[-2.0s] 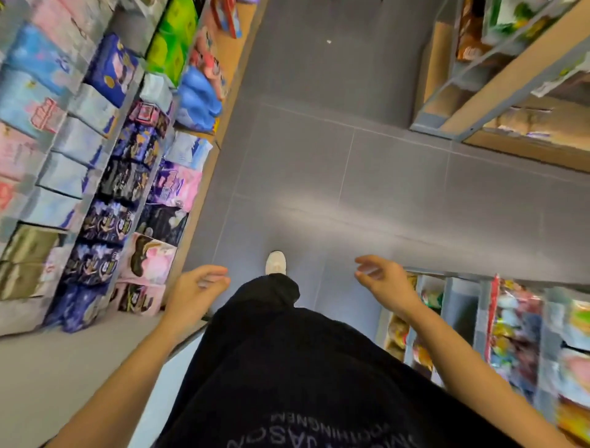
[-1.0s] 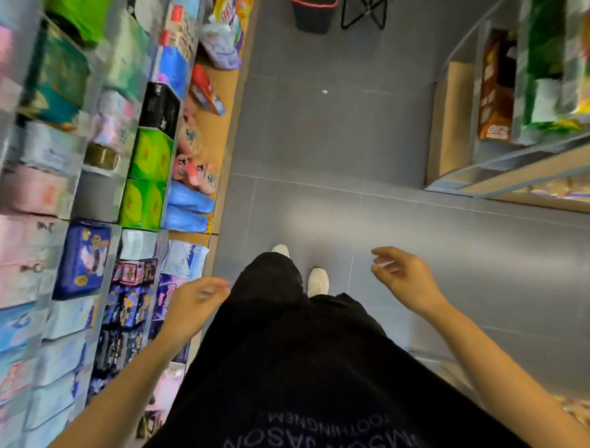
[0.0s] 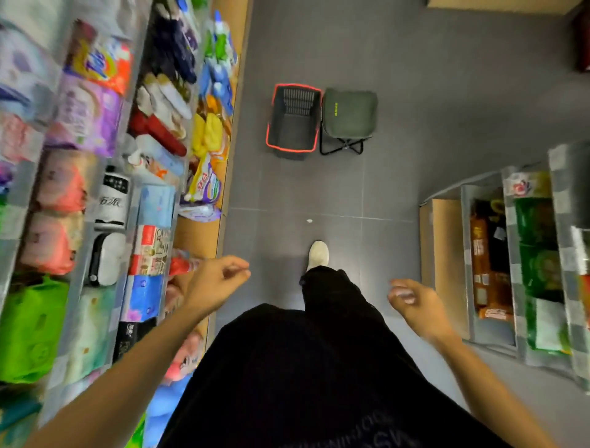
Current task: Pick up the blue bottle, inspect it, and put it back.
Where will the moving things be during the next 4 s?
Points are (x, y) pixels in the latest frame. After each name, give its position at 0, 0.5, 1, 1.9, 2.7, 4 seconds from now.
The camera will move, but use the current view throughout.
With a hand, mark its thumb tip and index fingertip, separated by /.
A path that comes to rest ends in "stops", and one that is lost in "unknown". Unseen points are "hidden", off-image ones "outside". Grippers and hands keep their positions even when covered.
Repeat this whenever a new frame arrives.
small blue detergent bottle with white cap: hidden (221, 97) (221, 97) (221, 97) (227, 101) (259, 72)
left hand: (248, 274)/(250, 268) (240, 150)/(241, 148) (240, 13)/(240, 14) outside (248, 98)/(245, 100) (261, 67)/(257, 68)
right hand: (390, 297)/(388, 288) (341, 95)/(338, 89) outside outside (229, 93)/(219, 93) (263, 67)/(255, 63)

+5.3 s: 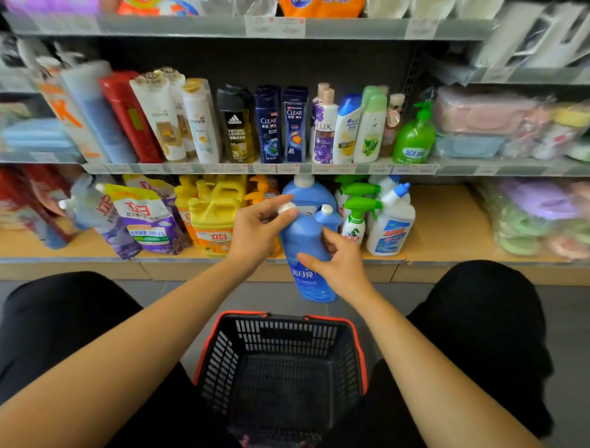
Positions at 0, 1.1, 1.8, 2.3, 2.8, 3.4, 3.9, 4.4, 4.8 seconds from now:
small blue detergent bottle with white cap: (307, 254) (281, 292) (282, 298) (285, 294) (296, 256) (295, 247) (302, 236) (304, 245) (308, 236)
left hand: (293, 210)/(290, 194) (258, 243)/(262, 234) (251, 234)/(269, 236) (246, 236)/(268, 236) (287, 288)/(280, 275) (297, 233)/(298, 217) (286, 226)/(295, 205) (290, 221)/(287, 209) (294, 242)/(290, 225)
right hand: (297, 255)/(306, 232) (281, 283)/(277, 270) (282, 280)/(273, 276) (285, 279)/(278, 272) (311, 251)/(310, 254) (291, 268)/(297, 235) (295, 245)/(300, 213) (302, 242)/(307, 226) (308, 227)/(312, 219)

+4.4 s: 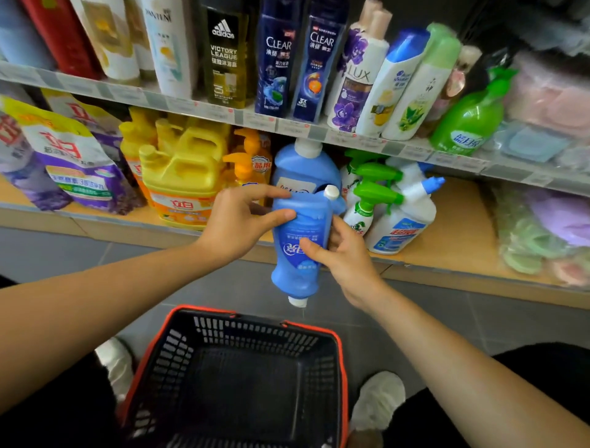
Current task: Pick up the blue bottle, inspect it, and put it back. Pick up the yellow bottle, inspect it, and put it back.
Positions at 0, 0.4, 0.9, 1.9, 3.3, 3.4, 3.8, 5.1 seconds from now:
small blue detergent bottle with white cap: (301, 245) (306, 231) (322, 200) (280, 288) (299, 302) stops
yellow-orange dish soap pump bottle: (243, 176) (243, 176) (243, 176) (243, 176) (294, 227) (295, 231) (305, 248) (307, 245)
left hand: (288, 212)/(286, 191) (288, 240)/(285, 213) (285, 233)/(285, 213) (241, 188)/(245, 159) (282, 216)/(290, 200) (281, 228)/(290, 210) (285, 229)/(301, 210) (273, 174)/(299, 150)
right hand: (299, 243)/(309, 219) (311, 222)/(317, 210) (339, 204)/(332, 224) (280, 295)/(285, 274) (278, 258)/(302, 198) (285, 263)/(303, 201) (293, 267)/(303, 208) (312, 249)/(314, 193)

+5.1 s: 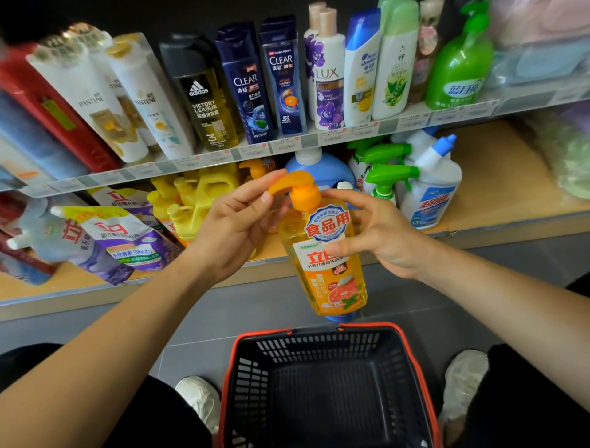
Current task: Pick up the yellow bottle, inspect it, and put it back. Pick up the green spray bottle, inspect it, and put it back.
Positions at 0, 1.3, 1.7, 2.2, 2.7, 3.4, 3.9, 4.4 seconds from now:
yellow-orange dish soap pump bottle: (324, 249) (313, 235) (326, 216) (318, 220) (328, 209) (312, 232) (285, 277) (302, 285)
left hand: (271, 197)/(287, 168) (325, 254)/(304, 202) (309, 231)/(310, 194) (298, 211)/(289, 177) (326, 272)/(322, 236) (314, 258)/(294, 226) (284, 291)/(276, 253) (299, 291)/(302, 274)
right hand: (330, 251)/(318, 199) (328, 271)/(316, 210) (320, 249)/(328, 196) (323, 243)/(326, 199) (331, 220)/(333, 193) (348, 246)/(342, 228) (389, 200)/(385, 163) (382, 193)/(381, 169)

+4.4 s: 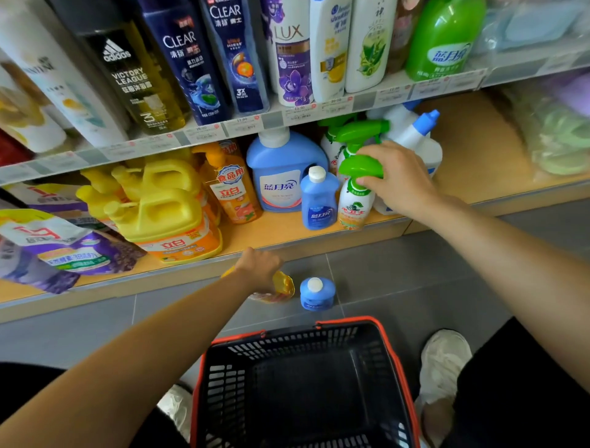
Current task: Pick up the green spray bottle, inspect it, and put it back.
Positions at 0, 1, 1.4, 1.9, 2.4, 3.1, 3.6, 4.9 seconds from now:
yellow-orange dish soap pump bottle: (274, 286) (283, 289) (260, 346) stops
white spray bottle with green trigger and orange label: (357, 197) (343, 261) (343, 343) (280, 329) hidden hidden hidden hidden
left hand: (272, 288)/(275, 267) (281, 278)/(280, 261) (306, 274)/(298, 227) (306, 264)/(278, 228) (336, 279)/(295, 242) (345, 283)/(309, 239) (284, 227)/(289, 200) (275, 231)/(268, 199)
right hand: (359, 180)/(358, 151) (335, 216)/(331, 188) (332, 208)/(324, 183) (339, 170)/(351, 159) (297, 200)/(290, 195) (294, 202)/(295, 197) (291, 214)/(289, 198) (304, 214)/(299, 197)

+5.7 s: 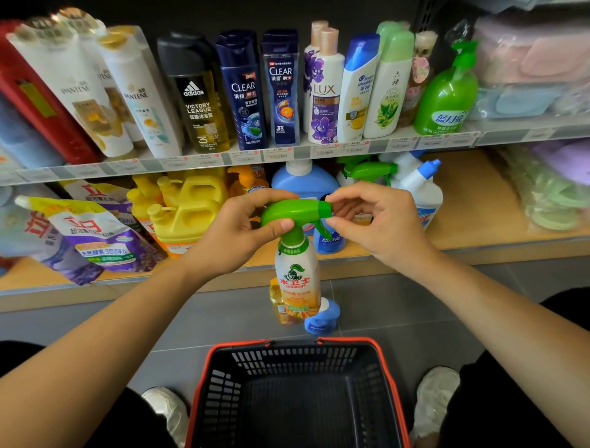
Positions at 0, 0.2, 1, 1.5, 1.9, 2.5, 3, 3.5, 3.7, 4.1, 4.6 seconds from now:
white spray bottle with green trigger and orange label: (297, 263) (304, 270) (301, 263) (312, 266) (312, 269) (316, 274) (309, 254) (302, 248) stops
left hand: (290, 221)/(295, 198) (289, 219)/(298, 198) (288, 219)/(296, 197) (284, 212)/(293, 192) (284, 212)/(295, 193) (289, 212)/(299, 196) (268, 195)/(280, 179) (273, 196)/(264, 170) (273, 197)/(263, 169) (274, 193)/(269, 171) (302, 241)/(304, 238)
right hand: (328, 222)/(326, 199) (331, 216)/(327, 200) (334, 220)/(323, 201) (343, 204)/(327, 189) (333, 212)/(329, 192) (331, 216)/(327, 194) (314, 290)/(301, 239) (296, 281)/(302, 223) (295, 282)/(303, 224) (297, 282)/(304, 224) (300, 279)/(309, 242)

